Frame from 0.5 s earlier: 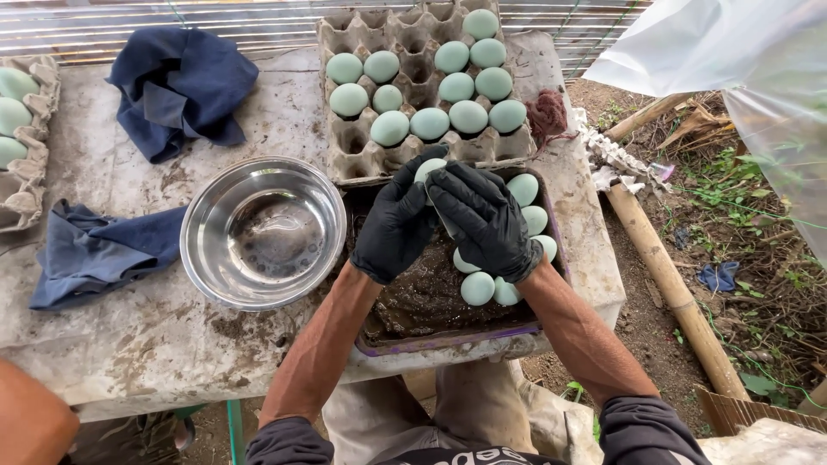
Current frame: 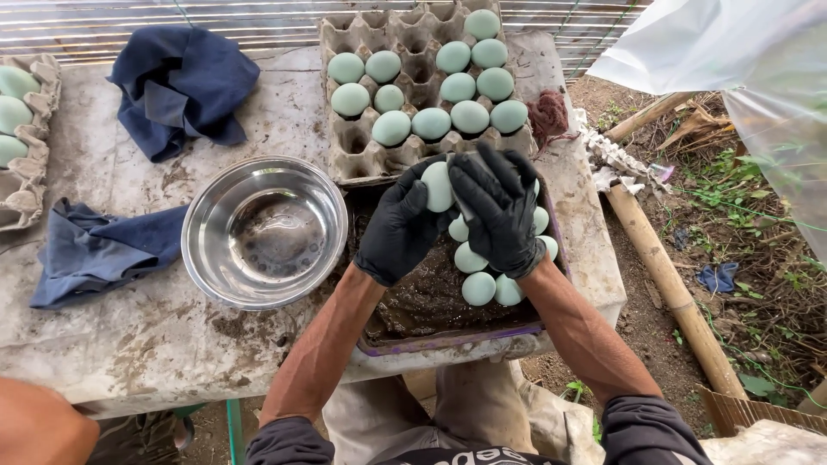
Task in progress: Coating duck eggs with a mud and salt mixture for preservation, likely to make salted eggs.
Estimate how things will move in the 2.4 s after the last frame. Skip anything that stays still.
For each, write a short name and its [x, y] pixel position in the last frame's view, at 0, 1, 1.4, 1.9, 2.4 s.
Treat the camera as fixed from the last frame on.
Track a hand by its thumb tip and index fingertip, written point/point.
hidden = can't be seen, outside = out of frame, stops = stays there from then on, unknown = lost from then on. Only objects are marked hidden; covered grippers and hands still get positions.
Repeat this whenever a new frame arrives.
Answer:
pale blue-green duck egg: [438, 186] [428, 177] [428, 175] [427, 172] [432, 180]
gray abrasive pad: [478, 187] [469, 193] [467, 190] [460, 193] [472, 195]
left hand: [424, 176]/[437, 153] [421, 179]/[429, 147] [415, 172]/[424, 142] [415, 173]/[423, 143] [416, 181]/[432, 150]
right hand: [465, 220]/[442, 175] [457, 232]/[431, 188] [450, 227]/[427, 189] [453, 222]/[432, 186] [459, 203]/[445, 175]

